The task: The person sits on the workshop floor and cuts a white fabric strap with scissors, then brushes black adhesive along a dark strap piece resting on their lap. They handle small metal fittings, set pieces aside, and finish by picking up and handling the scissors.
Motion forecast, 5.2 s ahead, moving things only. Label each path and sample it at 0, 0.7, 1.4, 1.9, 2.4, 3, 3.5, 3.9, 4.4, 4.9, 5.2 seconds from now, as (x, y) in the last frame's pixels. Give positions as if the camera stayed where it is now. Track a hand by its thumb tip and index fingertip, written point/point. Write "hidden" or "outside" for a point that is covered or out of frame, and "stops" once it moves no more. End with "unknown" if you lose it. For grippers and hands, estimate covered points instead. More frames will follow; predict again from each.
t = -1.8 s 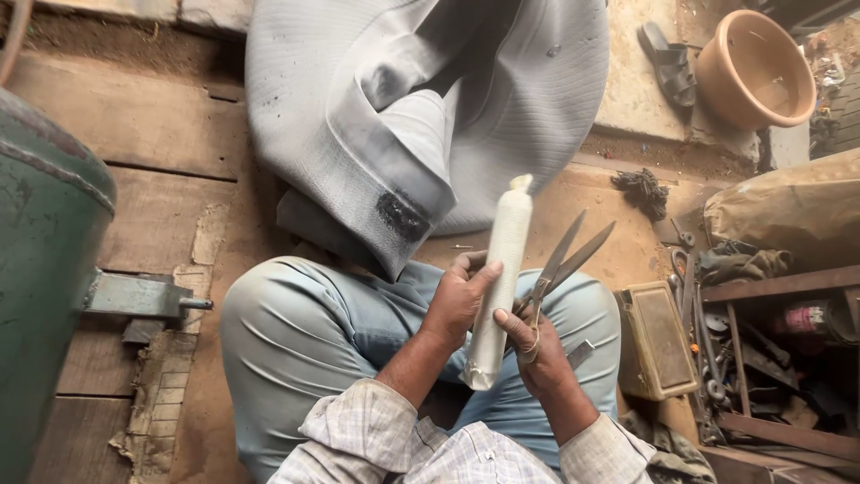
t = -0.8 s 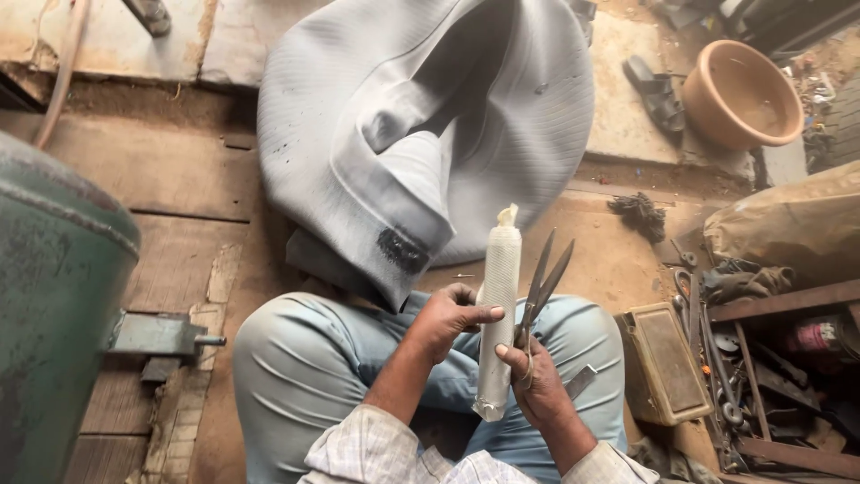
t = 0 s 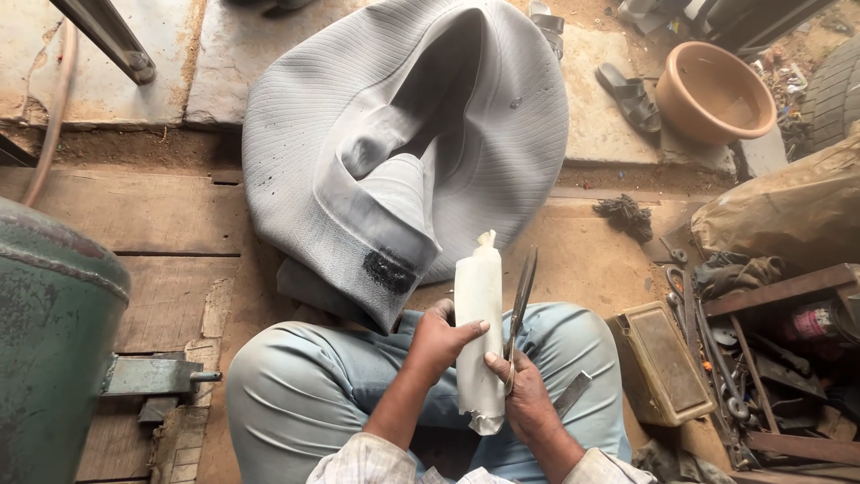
white fabric roll: (480, 333) (464, 324) (501, 317) (547, 339) (474, 372) (456, 373) stops
large metal scissors: (516, 329) (546, 355) (575, 396) (683, 413) (602, 440) outside outside outside (544, 483) (538, 482) (534, 480)
left hand: (485, 323)/(472, 314) (471, 319)/(466, 310) (506, 312)/(502, 302) (554, 337)/(553, 323) (476, 361)/(463, 350) (473, 416)/(452, 398) (476, 416)/(462, 403) (496, 437)/(480, 414) stops
right hand: (491, 354)/(484, 347) (519, 388)/(521, 397) (584, 441)/(563, 449) (650, 433)/(651, 440) (619, 473)/outside outside outside outside outside outside outside

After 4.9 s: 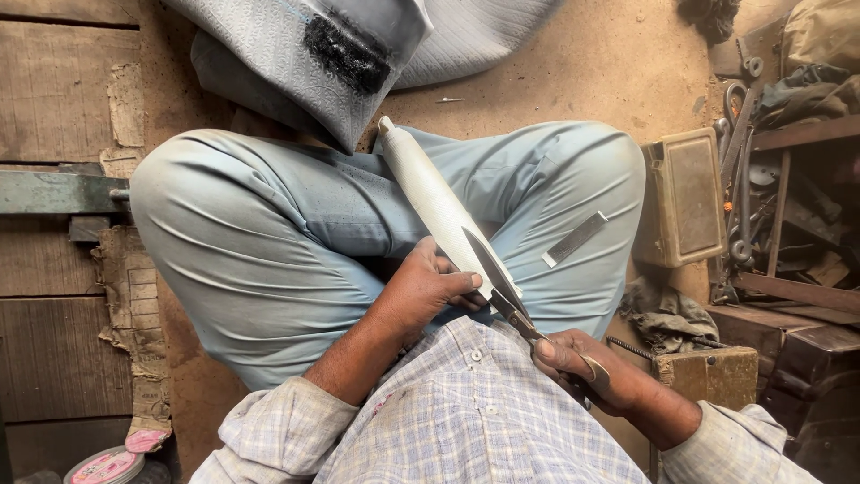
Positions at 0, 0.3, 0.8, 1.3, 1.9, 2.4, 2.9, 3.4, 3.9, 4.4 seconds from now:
white fabric roll: (438, 208) (442, 209) (439, 210) (436, 208) (437, 209) (441, 213) (431, 227) (366, 248) (170, 236) (179, 252)
large metal scissors: (519, 320) (514, 317) (510, 311) (498, 298) (498, 300) (492, 295) (505, 313) (485, 332) (305, 318) (330, 326)
left hand: (476, 278)/(461, 251) (475, 279)/(459, 249) (465, 261)/(471, 273) (459, 260)/(467, 275) (455, 256)/(464, 272) (455, 257)/(464, 273) (454, 262)/(465, 263) (402, 318)/(412, 317) (187, 291)/(205, 270) (222, 300)/(247, 289)
right hand: (547, 344)/(567, 378) (534, 352)/(536, 388) (527, 365)/(535, 393) (515, 328)/(541, 366) (514, 336)/(526, 365) (496, 319)/(500, 353) (523, 351)/(535, 378) (525, 409)/(509, 374) (324, 351)/(364, 357) (354, 366)/(387, 362)

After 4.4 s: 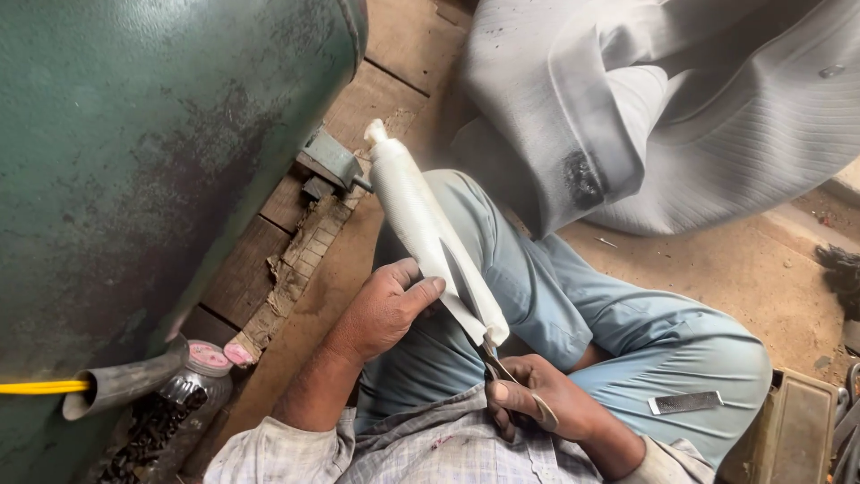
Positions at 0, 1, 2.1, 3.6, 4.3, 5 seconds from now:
white fabric roll: (433, 235) (434, 237) (432, 242) (437, 249) (437, 249) (444, 253)
large metal scissors: (484, 347) (476, 343) (468, 320) (463, 319) (464, 322) (454, 302)
left hand: (439, 281)/(447, 285) (433, 287)/(443, 290) (438, 282)/(445, 291) (423, 269)/(430, 285) (427, 270)/(437, 281) (425, 265)/(438, 276)
right hand: (498, 386)/(503, 405) (477, 372)/(499, 397) (478, 365)/(489, 397) (470, 364)/(482, 394) (462, 366)/(480, 393) (458, 341)/(467, 381)

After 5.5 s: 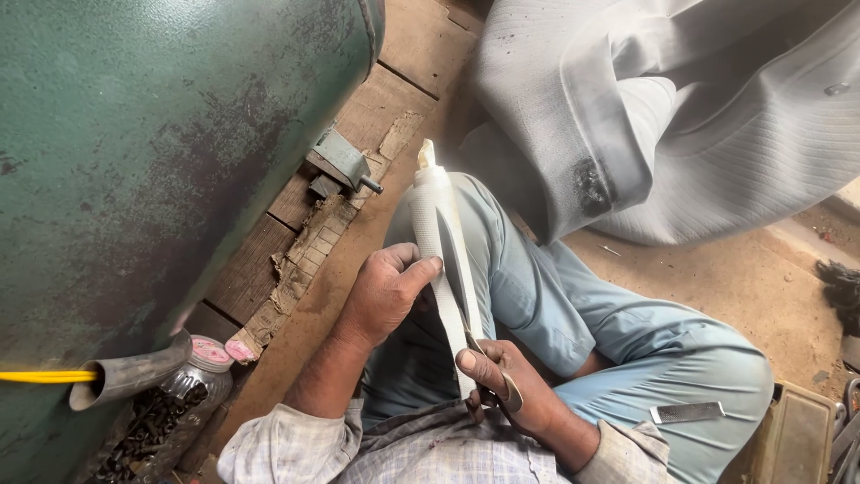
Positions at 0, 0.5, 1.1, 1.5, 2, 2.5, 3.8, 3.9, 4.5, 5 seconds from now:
white fabric roll: (454, 261) (457, 257) (461, 261) (466, 260) (472, 256) (475, 256) (477, 259) (476, 258) (476, 258) (483, 257)
large metal scissors: (464, 316) (466, 313) (462, 318) (471, 302) (464, 295) (461, 302) (460, 287) (459, 286) (451, 295) (453, 280)
long white strip with dark backing: (447, 312) (452, 307) (448, 300) (458, 297) (452, 298) (448, 297) (444, 270) (442, 269) (433, 267) (434, 257)
left hand: (434, 260)/(439, 277) (436, 260)/(443, 273) (429, 248)/(436, 263) (437, 254)/(445, 265) (433, 251)/(438, 262) (431, 242)/(443, 259) (436, 236)/(446, 244) (435, 237)/(445, 245) (425, 210)/(435, 236) (428, 224)/(437, 215)
right hand: (467, 355)/(471, 388) (467, 352)/(476, 387) (454, 362)/(468, 391) (472, 345)/(476, 376) (468, 336)/(478, 373) (454, 346)/(460, 372) (458, 321)/(479, 361) (454, 324)/(478, 359) (449, 331)/(467, 361) (454, 313)/(462, 351)

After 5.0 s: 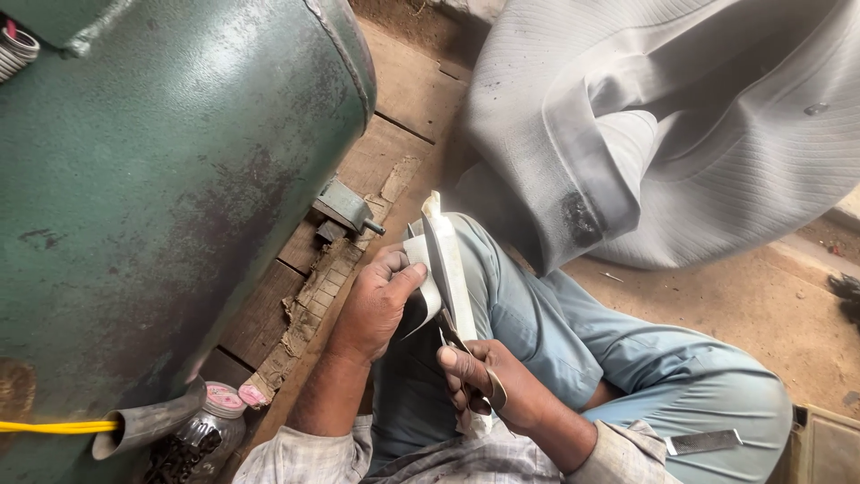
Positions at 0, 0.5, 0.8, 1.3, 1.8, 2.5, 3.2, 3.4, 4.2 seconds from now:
white fabric roll: (457, 302) (454, 301) (451, 302) (453, 305) (456, 307) (469, 311) (469, 311) (469, 311) (636, 319)
large metal scissors: (446, 317) (444, 312) (441, 314) (439, 314) (438, 305) (432, 303) (437, 281) (547, 258) (682, 317)
long white strip with dark backing: (427, 296) (426, 293) (423, 293) (418, 287) (419, 284) (413, 281) (404, 285) (402, 281) (479, 246)
left hand: (419, 265)/(428, 255) (418, 267)/(428, 262) (415, 267)/(426, 256) (386, 240)/(418, 253) (412, 255)/(428, 249) (409, 257)/(427, 248) (397, 269)/(419, 250) (406, 268)/(417, 249) (505, 266)/(485, 253)
right hand: (448, 350)/(460, 387) (450, 336)/(463, 381) (442, 344)/(466, 384) (436, 348)/(456, 383) (433, 338)/(453, 373) (429, 332)/(449, 369) (441, 316)/(452, 350) (537, 313)/(515, 320) (666, 316)/(635, 329)

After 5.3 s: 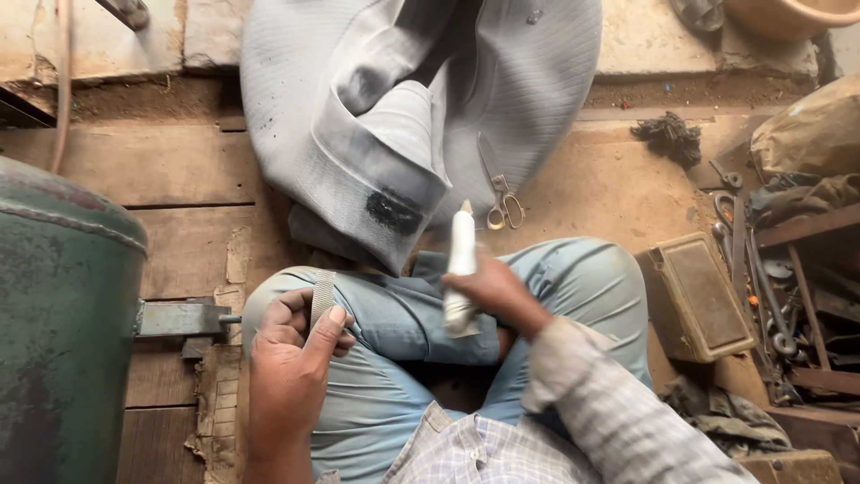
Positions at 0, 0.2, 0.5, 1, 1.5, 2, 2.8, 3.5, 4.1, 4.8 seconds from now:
white fabric roll: (462, 269) (502, 247) (482, 322) (459, 358) (474, 356) (577, 291) outside outside outside outside
long white strip with dark backing: (322, 296) (336, 270) (406, 233) hidden hidden hidden (351, 257) (327, 246) (457, 261) (602, 305)
left hand: (335, 308)/(329, 293) (350, 286)/(341, 266) (365, 215)/(418, 207) (397, 226)/(447, 246) (414, 230)/(455, 245) (435, 200)/(468, 212) (360, 246)/(366, 244) (336, 253)/(345, 256) (463, 257)/(470, 246) (573, 271)/(574, 254)
right hand: (447, 278)/(472, 253) (522, 264)/(501, 245) (532, 348)/(468, 337) (484, 419)/(461, 360) (473, 372)/(455, 316) (526, 407)/(533, 325) (823, 340)/(816, 342) (818, 353)/outside (765, 312)/(759, 313) (702, 341)/(697, 327)

